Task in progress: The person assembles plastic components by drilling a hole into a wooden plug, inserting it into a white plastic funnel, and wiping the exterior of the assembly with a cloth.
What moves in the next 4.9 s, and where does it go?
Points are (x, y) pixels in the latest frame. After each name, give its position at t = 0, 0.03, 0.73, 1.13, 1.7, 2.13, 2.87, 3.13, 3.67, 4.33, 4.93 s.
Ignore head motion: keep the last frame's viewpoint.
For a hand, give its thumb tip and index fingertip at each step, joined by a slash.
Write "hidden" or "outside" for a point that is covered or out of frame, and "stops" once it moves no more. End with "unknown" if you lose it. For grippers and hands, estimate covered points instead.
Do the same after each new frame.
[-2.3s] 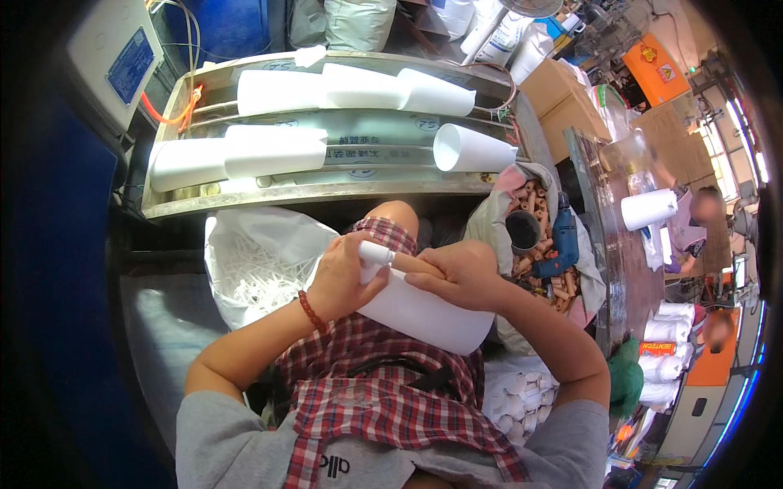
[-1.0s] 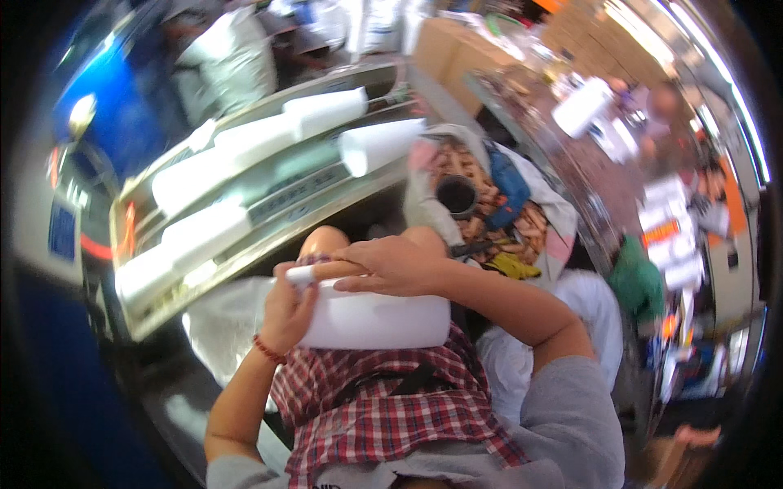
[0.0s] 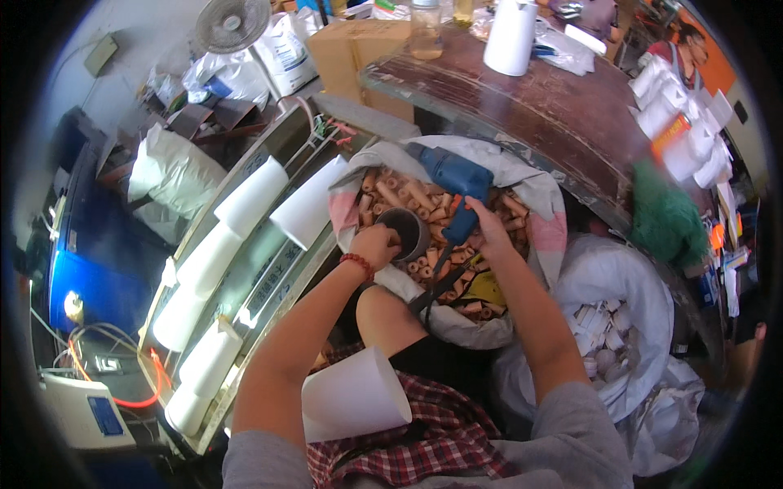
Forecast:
white plastic jug body: (355, 395) (355, 395) (355, 395) (355, 395) (355, 395) (355, 395) (355, 395) (355, 395) (341, 410) (313, 426) (322, 427)
wooden plug handle: hidden hidden (297, 371) (297, 371) (297, 371) (297, 371) (297, 371) (297, 371) (288, 389) (267, 391) (284, 383)
blue electric drill: (456, 178) (457, 176) (480, 185) (478, 253) (395, 331) (397, 324) (397, 323) (399, 324) (401, 323) (404, 328) (400, 334)
left hand: (394, 251)/(393, 246) (393, 252)/(392, 247) (381, 239)/(379, 233) (269, 288)/(273, 284) (256, 347)/(260, 344) (269, 352)/(265, 336) (268, 346)/(267, 330) (270, 348)/(267, 330) (287, 391)/(292, 387) (270, 397)/(272, 389) (286, 391)/(282, 379)
right hand: (468, 196)/(462, 205) (466, 195)/(458, 203) (478, 199)/(470, 206) (488, 272)/(476, 276) (436, 339)/(425, 340) (440, 333)/(432, 331) (440, 332)/(434, 331) (441, 332)/(433, 332) (443, 329)/(434, 327) (444, 332)/(435, 317) (439, 336)/(427, 325)

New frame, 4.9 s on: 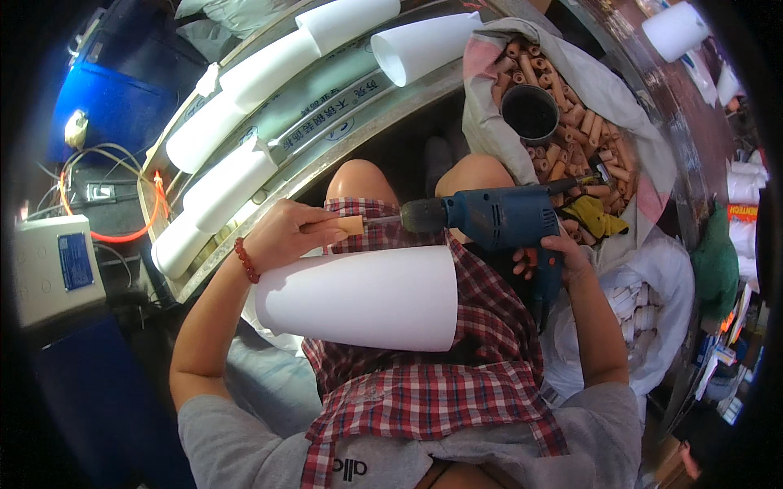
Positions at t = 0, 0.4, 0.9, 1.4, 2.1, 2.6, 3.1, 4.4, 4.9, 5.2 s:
white plastic jug body: (358, 297) (363, 296) (364, 299) (379, 306) (381, 321) (355, 264) (351, 199) (442, 157) (440, 164) (451, 178)
wooden plug handle: (339, 227) (336, 227) (326, 232) hidden hidden hidden hidden (412, 225) (414, 230) (415, 238)
blue electric drill: (502, 218) (503, 217) (493, 220) (638, 140) (597, 100) stops
round white plastic lid: hidden hidden hidden hidden hidden hidden (652, 335) (581, 231) (576, 236) (572, 256)
left hand: (338, 239)/(335, 221) (339, 240)/(334, 224) (327, 254)/(322, 229) (346, 261)/(325, 252) (342, 255)/(316, 275) (312, 243)/(313, 225) (293, 208)/(303, 191) (419, 211)/(412, 179) (420, 216)/(418, 190) (420, 221)/(426, 205)
right hand: (544, 240)/(522, 222) (541, 241)/(521, 221) (541, 256)/(519, 228) (643, 179)/(624, 167) (633, 230)/(640, 216) (608, 301)/(633, 286) (622, 307)/(640, 313) (547, 253)/(596, 157) (539, 248)/(573, 176) (552, 256)/(562, 199)

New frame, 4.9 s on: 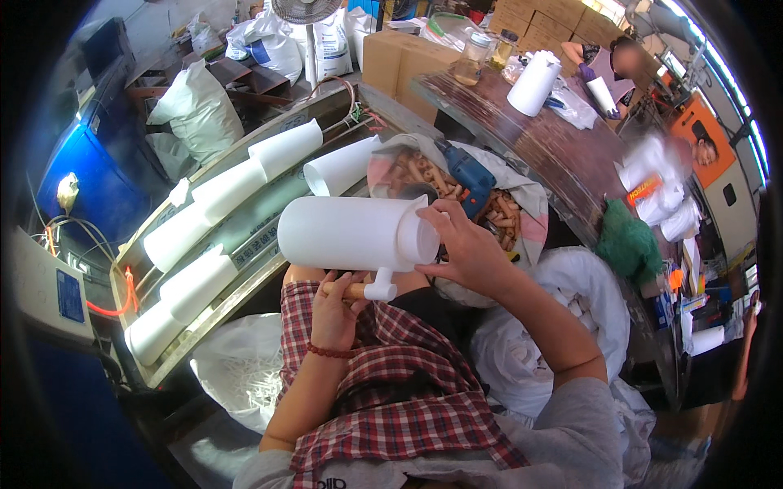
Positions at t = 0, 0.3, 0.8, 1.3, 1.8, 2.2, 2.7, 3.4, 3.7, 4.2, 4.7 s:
white plastic jug body: (352, 233) (360, 240) (360, 242) (364, 235) (342, 207) (425, 184) (593, 165) (582, 115) stops
wooden plug handle: (346, 290) (348, 294) (351, 296) (351, 290) (350, 276) (478, 240) (589, 205) hidden hidden hidden hidden
round white plastic lid: (422, 235) (422, 243) (428, 245) (433, 245) (423, 240) (478, 203) (629, 149) (593, 78) hidden hidden hidden
white plastic jug body: hidden hidden hidden hidden hidden hidden hidden hidden (201, 440) (237, 448) (194, 433)
left hand: (348, 276)/(345, 264) (349, 280)/(352, 271) (350, 281)/(351, 270) (346, 279)/(347, 264) (340, 263)/(310, 240) (404, 228)/(416, 222) (308, 250)/(308, 241) (175, 403)/(174, 407) (223, 433)/(204, 438) (260, 421)/(255, 420) (212, 430)/(205, 438)
right hand: (424, 268)/(424, 215) (436, 272)/(421, 229) (434, 270)/(434, 213) (445, 256)/(438, 210) (432, 246)/(425, 229) (427, 254)/(428, 235) (607, 178)/(597, 185) (508, 175)/(513, 166) (492, 199)/(489, 186) (470, 243)/(467, 228) (420, 267)/(411, 250)

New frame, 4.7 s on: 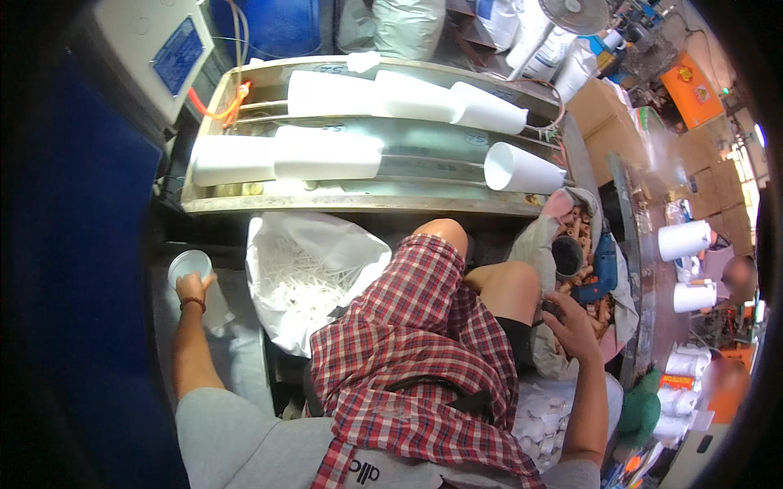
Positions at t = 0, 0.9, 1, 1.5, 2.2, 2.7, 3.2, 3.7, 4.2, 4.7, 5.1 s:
white plastic jug body: (191, 271) (346, 289) (347, 290) (338, 290) (449, 154) (474, 169) (483, 169) stops
yellow and black cloth: (574, 344) (574, 344) (574, 344) (574, 344) (574, 344) (599, 333) (526, 251) (564, 403) (558, 415) (539, 277) (522, 278)
left hand: (211, 281)/(197, 282) (270, 244)/(293, 257) (278, 248)/(301, 261) (264, 255)/(291, 260) (406, 121)/(407, 145) (445, 156)/(436, 159) (530, 230)/(534, 230) (575, 407)/(574, 408) (560, 425)/(555, 425) (549, 293)/(538, 273) (420, 166)/(422, 154)
right hand: (547, 317)/(550, 298) (368, 336)/(369, 300) (370, 337)/(371, 299) (365, 334)/(360, 301) (568, 343)/(586, 333) (600, 336)/(600, 333) (540, 254)/(544, 247) (646, 198)/(640, 198) (640, 219)/(634, 221) (562, 277)/(546, 257) (548, 275)/(536, 260)

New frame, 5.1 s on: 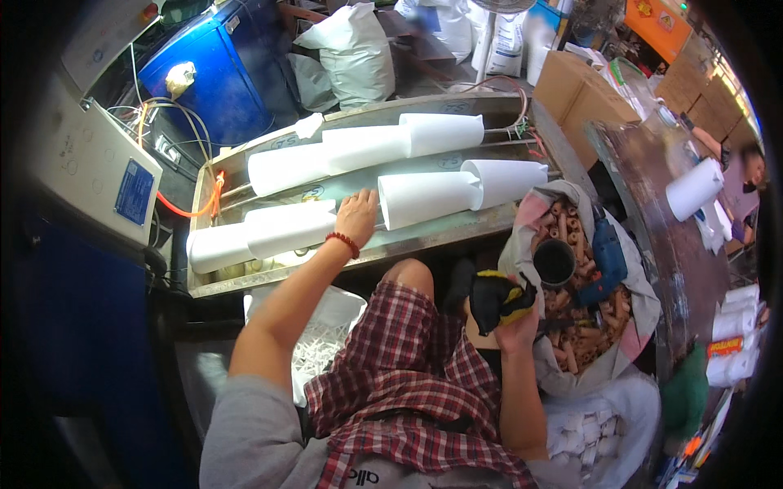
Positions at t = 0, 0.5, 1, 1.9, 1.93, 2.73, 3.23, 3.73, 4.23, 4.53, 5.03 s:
yellow and black cloth: (499, 300) (491, 299) (420, 197) (265, 212) (265, 213) (386, 179) (408, 233) (451, 289) (458, 271) (508, 270) (438, 302)
white plastic jug body: (290, 229) (279, 224) (263, 184) (306, 238) (307, 238) (323, 216) (329, 210) (397, 310) (385, 315) (392, 311) (392, 311)
left hand: (372, 214)/(372, 202) (323, 227)/(316, 221) (278, 185)/(249, 181) (311, 266)/(281, 265) (311, 266)/(280, 265) (260, 262)/(277, 240) (288, 269)/(319, 251) (331, 322)/(369, 313) (320, 340)/(343, 328) (320, 330)/(346, 322) unknown
right hand: (530, 289)/(511, 276) (519, 287)/(499, 275) (450, 181)/(421, 167) (277, 200)/(273, 201) (273, 202)/(268, 203) (399, 196)/(399, 174) (391, 256)/(406, 218) (457, 316)/(472, 301) (471, 290)/(486, 266) (514, 287)/(529, 261) (450, 327)/(450, 298)

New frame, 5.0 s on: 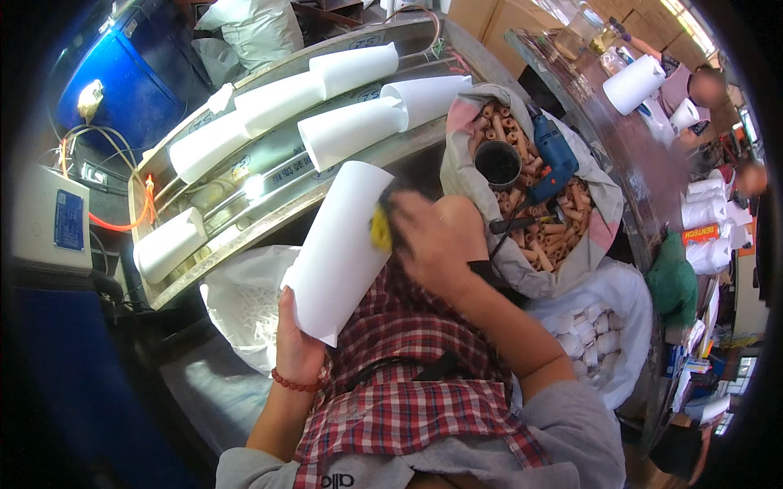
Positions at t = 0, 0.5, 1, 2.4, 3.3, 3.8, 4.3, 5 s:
yellow and black cloth: (384, 225) (387, 215) (313, 310) (397, 161) (426, 201) (539, 236) stops
white plastic jug body: (343, 250) (343, 249) (355, 239) (367, 258) (357, 262) (351, 293) (362, 288) (383, 288)
right hand: (405, 247)/(394, 215) (404, 240)/(399, 206) (339, 338)/(323, 310) (398, 166)/(401, 176) (417, 205)/(421, 204) (563, 251)/(570, 235) (557, 201)/(566, 185) (414, 257)/(407, 230)

